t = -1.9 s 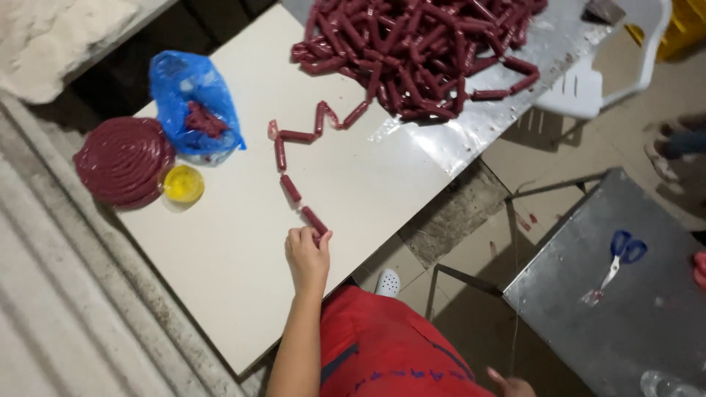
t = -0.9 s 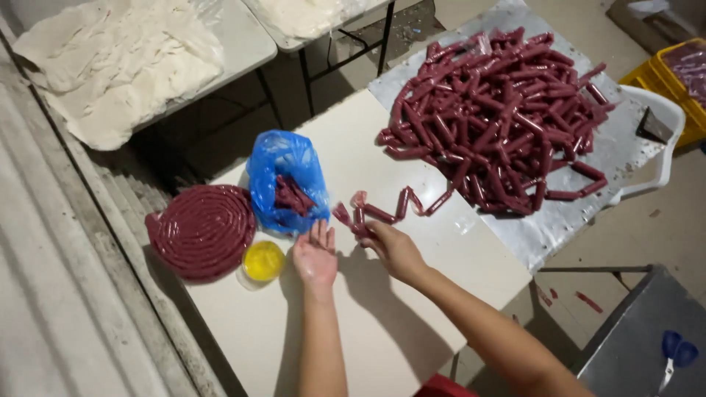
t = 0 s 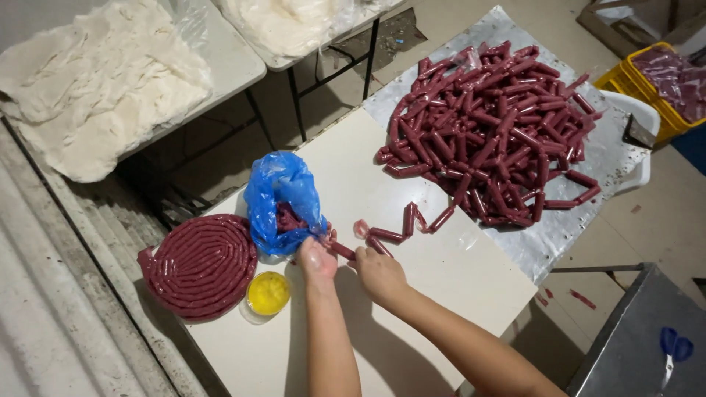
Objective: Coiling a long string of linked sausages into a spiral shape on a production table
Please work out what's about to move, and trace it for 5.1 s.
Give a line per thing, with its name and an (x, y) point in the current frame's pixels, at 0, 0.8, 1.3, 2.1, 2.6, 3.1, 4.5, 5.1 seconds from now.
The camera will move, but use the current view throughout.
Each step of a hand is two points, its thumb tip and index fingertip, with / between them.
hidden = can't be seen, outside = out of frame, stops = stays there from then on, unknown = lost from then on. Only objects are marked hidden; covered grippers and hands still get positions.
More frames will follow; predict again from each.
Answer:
string of linked red sausages: (384, 236) (392, 266) (391, 270) (390, 267) (472, 197) (427, 206) (424, 215) (424, 215)
spiral coil of red sausage: (200, 265) (200, 265) (200, 265) (200, 265) (200, 265) (200, 265) (198, 269) (181, 194)
left hand: (313, 232)/(316, 221) (390, 324)/(384, 315) (376, 363)/(367, 354) (371, 358)/(360, 357) (407, 253)/(403, 245) (402, 241)/(383, 226) (174, 278)/(152, 286) (149, 194)/(105, 179)
right hand: (355, 262)/(362, 261) (578, 381)/(575, 381) (511, 344)/(506, 341) (437, 213)/(430, 220) (562, 97)/(558, 95) unknown

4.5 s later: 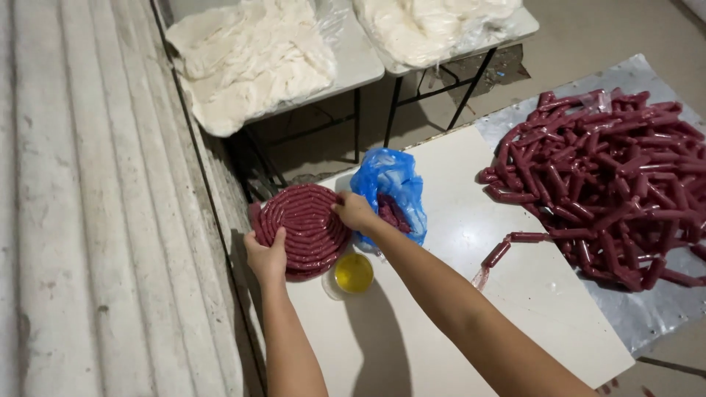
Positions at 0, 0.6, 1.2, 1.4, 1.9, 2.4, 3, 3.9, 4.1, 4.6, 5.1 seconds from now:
spiral coil of red sausage: (302, 228) (334, 151) (642, 245) (495, 342) (420, 384) (417, 391) (417, 391) (392, 357) (392, 357) (400, 357) (398, 356)
left hand: (284, 229)/(261, 232) (324, 143)/(294, 123) (637, 235)/(622, 191) (481, 330)/(464, 300) outside/(448, 372) outside/(455, 392) outside/(465, 381) (464, 366)/(454, 327) (464, 365)/(453, 328) (502, 365)/(513, 347) (504, 357)/(504, 360)
right hand: (330, 206)/(333, 199) (374, 152)/(374, 139) (702, 286)/(674, 249) (551, 367)/(533, 337) (440, 321)/(437, 313) (377, 338)/(373, 334) (491, 286)/(488, 281) (525, 301)/(521, 292) (527, 306)/(524, 302) (529, 364)/(521, 365) (534, 368)/(528, 377)

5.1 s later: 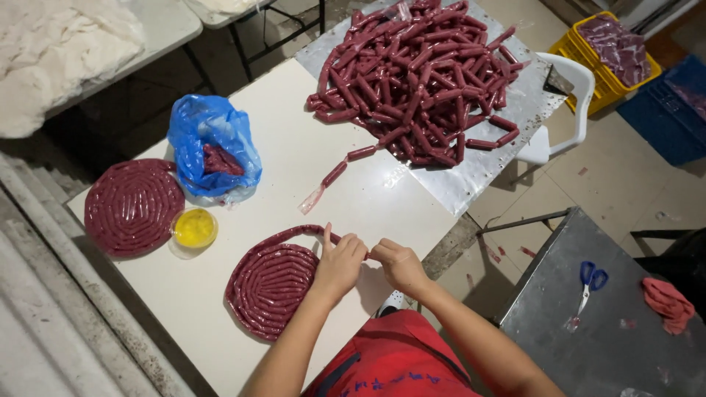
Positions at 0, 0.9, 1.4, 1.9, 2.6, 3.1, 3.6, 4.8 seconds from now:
left hand: (359, 254)/(362, 257) (335, 265)/(347, 251) (325, 292)/(305, 269) (243, 351)/(218, 353) (247, 348)/(220, 349) stops
right hand: (376, 252)/(375, 262) (458, 305)/(464, 316) (438, 284)/(447, 288) (409, 205)/(412, 195) (405, 209)/(409, 194) (405, 221)/(419, 193) (541, 268)/(501, 243) (393, 226)/(398, 201)

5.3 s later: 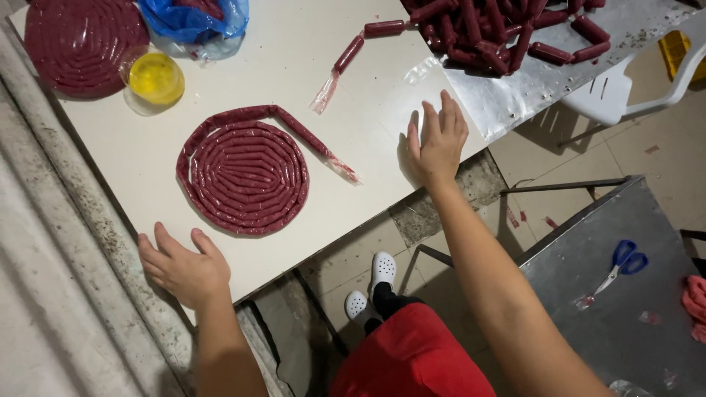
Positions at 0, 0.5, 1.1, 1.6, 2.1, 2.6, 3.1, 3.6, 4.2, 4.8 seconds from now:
string of linked red sausages: (384, 30) (384, 30) (384, 30) (384, 30) (384, 30) (384, 30) (384, 30) (384, 30) (404, 61) (411, 52)
spiral coil of red sausage: (245, 176) (245, 176) (245, 176) (245, 176) (245, 176) (245, 176) (246, 180) (248, 177) (248, 178) (256, 161)
left hand: (195, 231)/(155, 226) (203, 228)/(169, 219) (205, 229)/(170, 215) (201, 234)/(168, 220) (399, 206)/(421, 193) (390, 194)/(379, 188) (344, 163)/(320, 167) (343, 160)/(339, 158) (354, 134)/(349, 131) (388, 158)/(351, 137)
right hand: (409, 124)/(422, 106) (402, 127)/(418, 107) (398, 126)/(411, 106) (447, 200)/(449, 193) (441, 235)/(448, 237) (405, 173)/(388, 168) (380, 193)/(373, 196) (493, 158)/(491, 159) (628, 153)/(619, 153) (412, 133)/(409, 135)

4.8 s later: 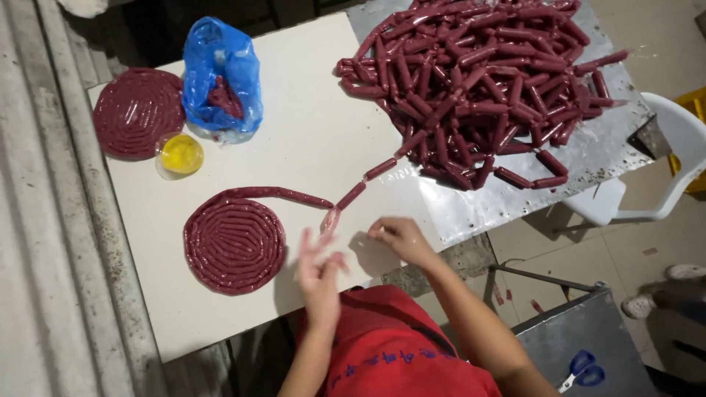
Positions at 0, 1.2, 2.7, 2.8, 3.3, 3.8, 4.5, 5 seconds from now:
string of linked red sausages: (379, 170) (377, 168) (377, 172) (377, 172) (374, 173) (361, 173) (370, 167) (360, 123)
left hand: (342, 255)/(316, 232) (325, 213)/(329, 208) (338, 223)/(341, 218) (336, 224)/(342, 218) (338, 223)/(342, 218) (260, 239)/(268, 229) (327, 218)/(337, 219) (334, 157)/(339, 150)
right hand: (370, 233)/(368, 234) (471, 255)/(471, 255) (531, 296)/(555, 322) (543, 297)/(564, 324) (589, 297)/(604, 334) (515, 272)/(521, 290) (321, 335)/(326, 348) (392, 378)/(392, 386)

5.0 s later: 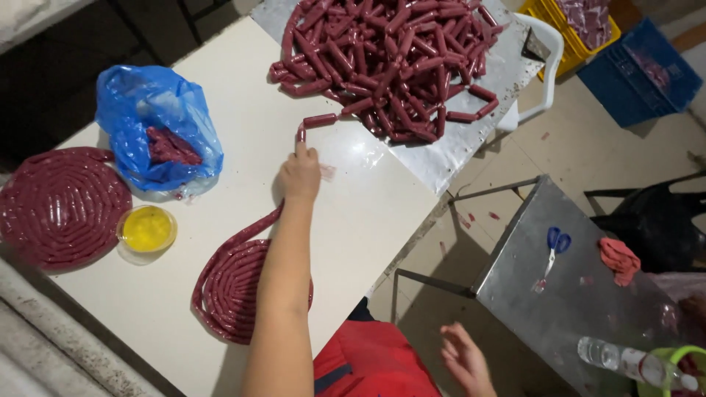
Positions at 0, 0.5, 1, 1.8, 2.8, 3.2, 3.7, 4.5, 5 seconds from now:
spiral coil of red sausage: (247, 290) (255, 293) (255, 293) (255, 293) (248, 292) (264, 291) (262, 286) (263, 285) (263, 260)
left hand: (309, 164)/(310, 155) (449, 293)/(449, 276) (418, 337)/(421, 341) (333, 345)/(327, 330) (293, 162)/(292, 159) (344, 327)/(353, 319) (270, 211)/(244, 206) (342, 322)/(348, 311) (251, 243)/(206, 258)
right hand: (450, 328)/(453, 334) (517, 352)/(508, 377) (465, 291)/(449, 306) (312, 308)/(306, 311) (469, 333)/(464, 328) (338, 280)/(341, 292) (381, 232)/(376, 236) (334, 283)/(331, 289) (308, 254)/(311, 252)

